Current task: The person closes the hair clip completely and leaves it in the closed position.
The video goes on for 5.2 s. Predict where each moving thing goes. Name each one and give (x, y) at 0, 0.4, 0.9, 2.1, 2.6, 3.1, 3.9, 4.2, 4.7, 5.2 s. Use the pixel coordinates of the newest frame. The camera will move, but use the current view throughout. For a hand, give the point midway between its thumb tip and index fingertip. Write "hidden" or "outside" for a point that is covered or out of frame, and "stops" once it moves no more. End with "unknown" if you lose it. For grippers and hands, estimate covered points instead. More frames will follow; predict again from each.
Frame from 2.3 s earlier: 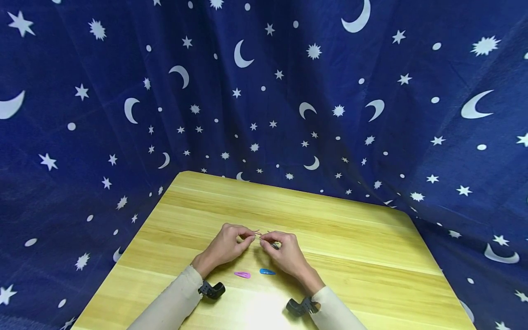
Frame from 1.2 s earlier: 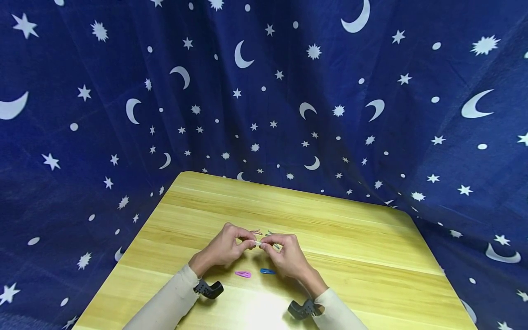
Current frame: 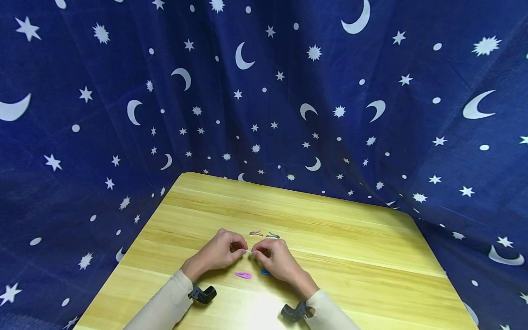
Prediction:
left hand: (251, 255) (250, 262) (250, 261) (273, 243) (277, 242) stops
right hand: (257, 257) (256, 263) (256, 262) (282, 245) stops

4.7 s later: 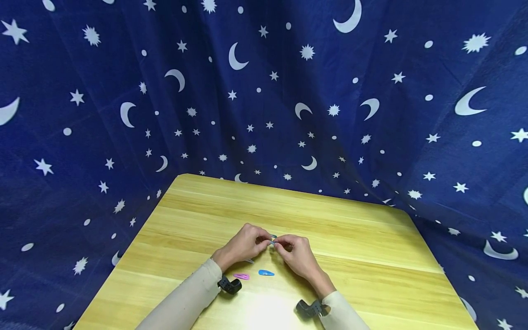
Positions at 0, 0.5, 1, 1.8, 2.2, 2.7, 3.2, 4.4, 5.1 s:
blue snap hair clip: (272, 243) (272, 241) (271, 245) (271, 248) (269, 255) (267, 261) stops
left hand: (277, 244) (276, 244) (275, 249) (275, 251) (272, 258) (271, 265) (270, 265) (258, 235) (255, 232)
right hand: (279, 247) (279, 246) (278, 250) (278, 252) (277, 258) (275, 266) (274, 267) (274, 237) (262, 231)

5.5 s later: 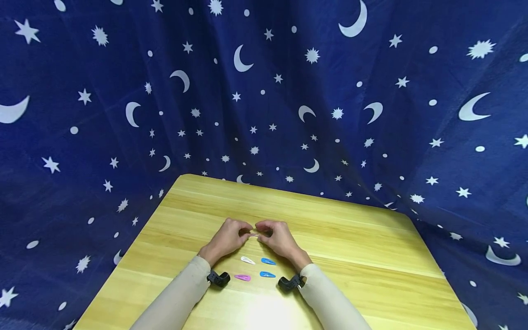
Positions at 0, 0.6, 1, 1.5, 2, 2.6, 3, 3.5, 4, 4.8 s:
left hand: (257, 236) (259, 237) (260, 235) (260, 235) (261, 235) (261, 238) (261, 239) (261, 241) (258, 240) (254, 247)
right hand: (261, 235) (260, 235) (263, 232) (266, 232) (267, 237) (265, 240) (265, 241) (264, 242) (261, 242) (258, 249)

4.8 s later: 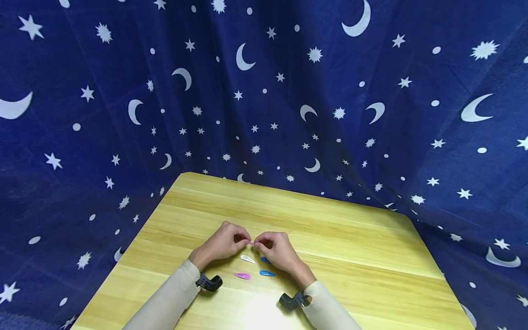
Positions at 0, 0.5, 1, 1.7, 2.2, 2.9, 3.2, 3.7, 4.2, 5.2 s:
left hand: (255, 246) (254, 248) (254, 250) (254, 250) (254, 251) (255, 249) (255, 249) (255, 248) (255, 247) (263, 232)
right hand: (259, 248) (258, 250) (258, 252) (258, 252) (258, 253) (258, 252) (258, 251) (257, 251) (257, 250) (272, 239)

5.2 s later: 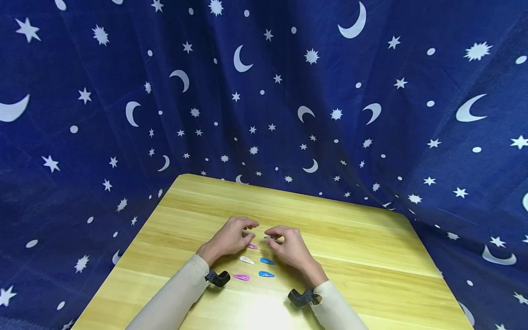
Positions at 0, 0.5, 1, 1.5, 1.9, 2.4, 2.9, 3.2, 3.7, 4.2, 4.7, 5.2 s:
left hand: (262, 233) (270, 231) (273, 233) (273, 236) (274, 237) (275, 237) (275, 235) (276, 235) (276, 237) stops
right hand: (271, 240) (279, 236) (280, 237) (279, 238) (278, 239) (278, 240) (281, 239) (281, 238) (281, 238) (279, 240) stops

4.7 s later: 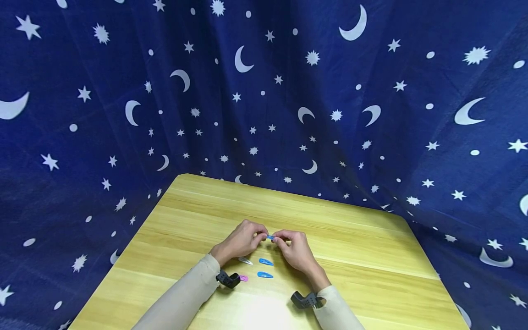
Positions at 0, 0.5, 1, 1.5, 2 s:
blue snap hair clip: (271, 237) (271, 239) (271, 241) (270, 246) (269, 252)
left hand: (273, 240) (273, 241) (273, 243) (272, 248) (272, 253)
right hand: (278, 242) (278, 243) (279, 245) (278, 249) (278, 253)

